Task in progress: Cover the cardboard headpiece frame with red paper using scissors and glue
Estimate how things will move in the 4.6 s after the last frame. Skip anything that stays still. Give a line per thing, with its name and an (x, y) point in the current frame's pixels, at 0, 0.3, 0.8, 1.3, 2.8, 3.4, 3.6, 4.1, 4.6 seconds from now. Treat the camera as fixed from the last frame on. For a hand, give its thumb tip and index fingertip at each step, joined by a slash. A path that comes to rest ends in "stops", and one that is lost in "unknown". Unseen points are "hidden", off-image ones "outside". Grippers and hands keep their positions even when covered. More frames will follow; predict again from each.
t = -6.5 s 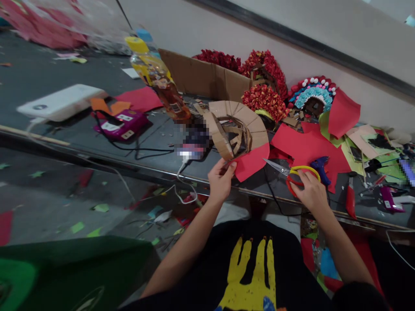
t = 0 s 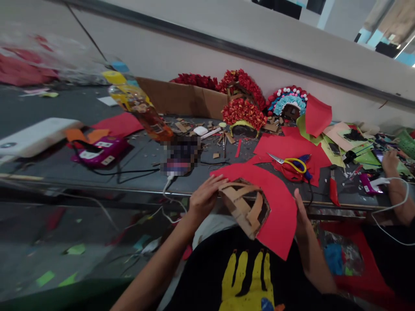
cardboard headpiece frame with red paper: (256, 206) (241, 223) (236, 235) (237, 237) (250, 229) (230, 139) (248, 157) (249, 157) (241, 155)
left hand: (219, 188)/(226, 183) (207, 209)/(221, 202) (204, 215)/(224, 200) (205, 215)/(223, 201) (209, 214)/(229, 200) (234, 173)/(230, 173) (246, 177)/(244, 179) (247, 182)/(240, 189) (248, 185)/(239, 195)
right hand: (294, 188)/(273, 194) (265, 221)/(263, 202) (260, 232)/(260, 209) unknown

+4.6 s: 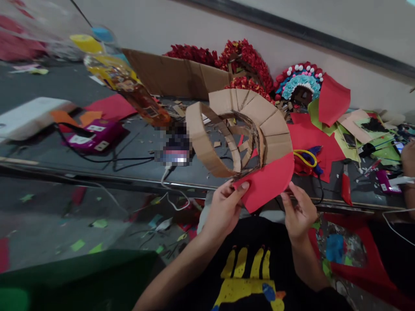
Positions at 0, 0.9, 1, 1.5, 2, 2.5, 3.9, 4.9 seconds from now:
cardboard headpiece frame with red paper: (243, 147) (239, 148) (237, 148) (240, 149) (240, 148) (234, 126) (247, 122) (244, 122)
left hand: (251, 183)/(241, 192) (248, 184)/(238, 194) (247, 184)/(238, 194) (249, 185)/(244, 188) (251, 183)/(242, 187) (250, 164)/(247, 160) (246, 155)/(247, 150) (245, 154)/(245, 151)
right hand: (283, 196)/(286, 186) (289, 197)/(290, 196) (291, 197)/(296, 198) (294, 192)/(288, 197) (303, 176)/(307, 168) (275, 166)/(274, 167) (289, 142)/(288, 135) (316, 118)/(325, 110)

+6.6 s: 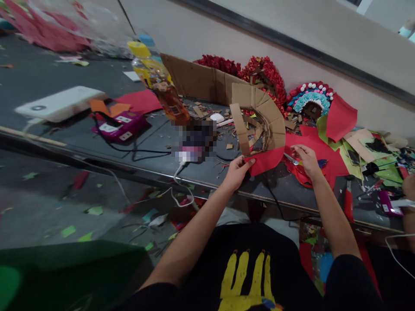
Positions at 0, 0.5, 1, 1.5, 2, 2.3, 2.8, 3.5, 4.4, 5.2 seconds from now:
right hand: (293, 147)/(290, 149) (292, 153)/(292, 154) (290, 154)/(287, 153) (291, 153)/(289, 154) (290, 154)/(287, 153) (288, 153)/(286, 153) (284, 153)/(284, 155) (282, 152)/(284, 155) (287, 151)/(286, 157) (285, 157)/(285, 160)

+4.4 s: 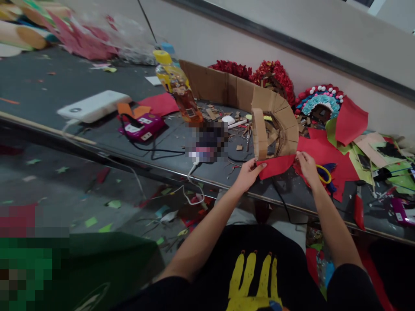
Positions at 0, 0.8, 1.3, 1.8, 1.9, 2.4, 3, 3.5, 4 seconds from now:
cardboard headpiece frame with red paper: (274, 132) (275, 133) (275, 134) (277, 134) (279, 134) (274, 134) (282, 139) (276, 149) (273, 138)
left hand: (267, 164)/(268, 160) (269, 166)/(268, 165) (266, 164)/(267, 160) (266, 164)/(267, 160) (267, 164)/(267, 161) (265, 163)/(265, 159) (266, 166)/(266, 162) (246, 154)/(257, 158) (261, 161)/(258, 159)
right hand: (296, 154)/(295, 159) (293, 160)/(293, 163) (304, 154)/(302, 161) (293, 163)/(293, 164) (293, 164)/(294, 165) (306, 158)/(306, 154) (302, 159)/(302, 161) (295, 169)/(296, 170) (280, 164)/(278, 167)

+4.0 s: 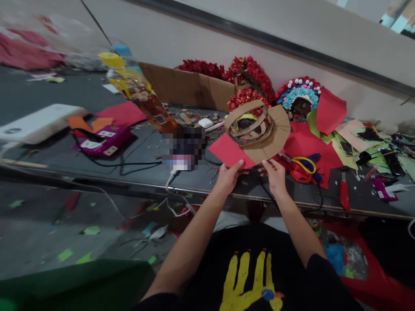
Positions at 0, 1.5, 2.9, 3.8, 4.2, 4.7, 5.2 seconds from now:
cardboard headpiece frame with red paper: (253, 136) (264, 140) (252, 138) (250, 134) (245, 135) stops
red and yellow handled scissors: (298, 165) (298, 165) (328, 171) (302, 132) stops
blue hot glue gun: (313, 162) (313, 162) (313, 162) (313, 162) (313, 162) (315, 162) (331, 161)
left hand: (242, 160)/(240, 159) (256, 169)/(250, 161) (248, 164)/(240, 161) (239, 160)/(233, 161) stops
right hand: (263, 161)/(262, 164) (278, 165)/(277, 163) (329, 180)/(332, 173) (302, 134)/(303, 131) (307, 149)/(308, 147) (315, 171)/(316, 165) (331, 171)/(334, 166)

